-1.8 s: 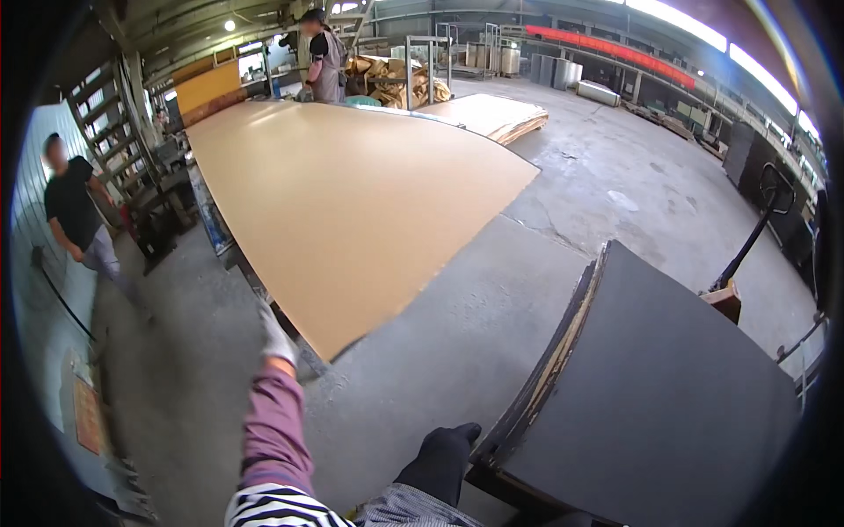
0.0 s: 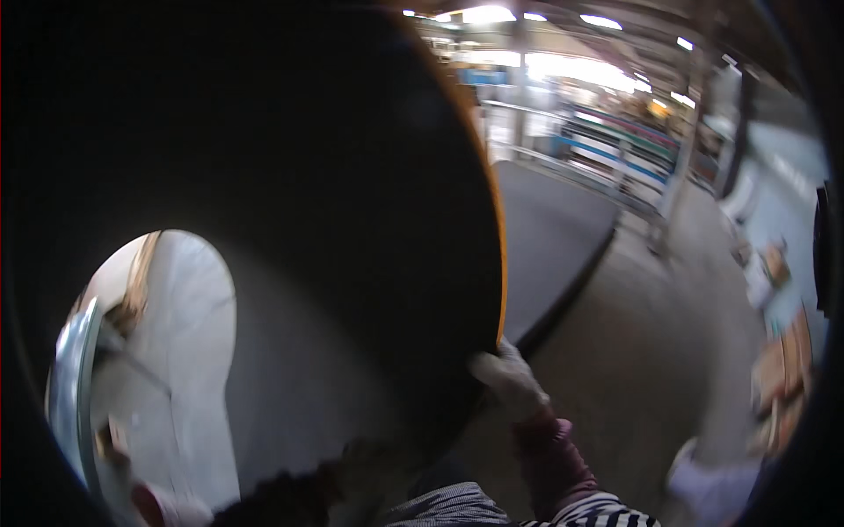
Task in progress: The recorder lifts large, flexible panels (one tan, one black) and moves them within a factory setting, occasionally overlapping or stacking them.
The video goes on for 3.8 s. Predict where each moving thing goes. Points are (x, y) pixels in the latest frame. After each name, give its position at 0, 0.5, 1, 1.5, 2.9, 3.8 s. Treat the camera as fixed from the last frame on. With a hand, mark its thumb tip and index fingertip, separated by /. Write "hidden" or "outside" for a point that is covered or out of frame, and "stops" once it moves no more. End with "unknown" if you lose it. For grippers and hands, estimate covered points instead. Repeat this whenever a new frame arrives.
large flexible panel, tan on one side and black on the other: (316, 224) (462, 262) (373, 333) (375, 316) (369, 304) (369, 304)
large flexible panel, tan on one side and black on the other: hidden hidden (54, 385) (54, 385) (100, 429) (341, 181)
right hand: (474, 344)/(465, 324) (490, 424)/(485, 437) (492, 423)/(498, 440) (448, 396)/(449, 400) (428, 418)/(440, 424) (490, 353)/(486, 342)

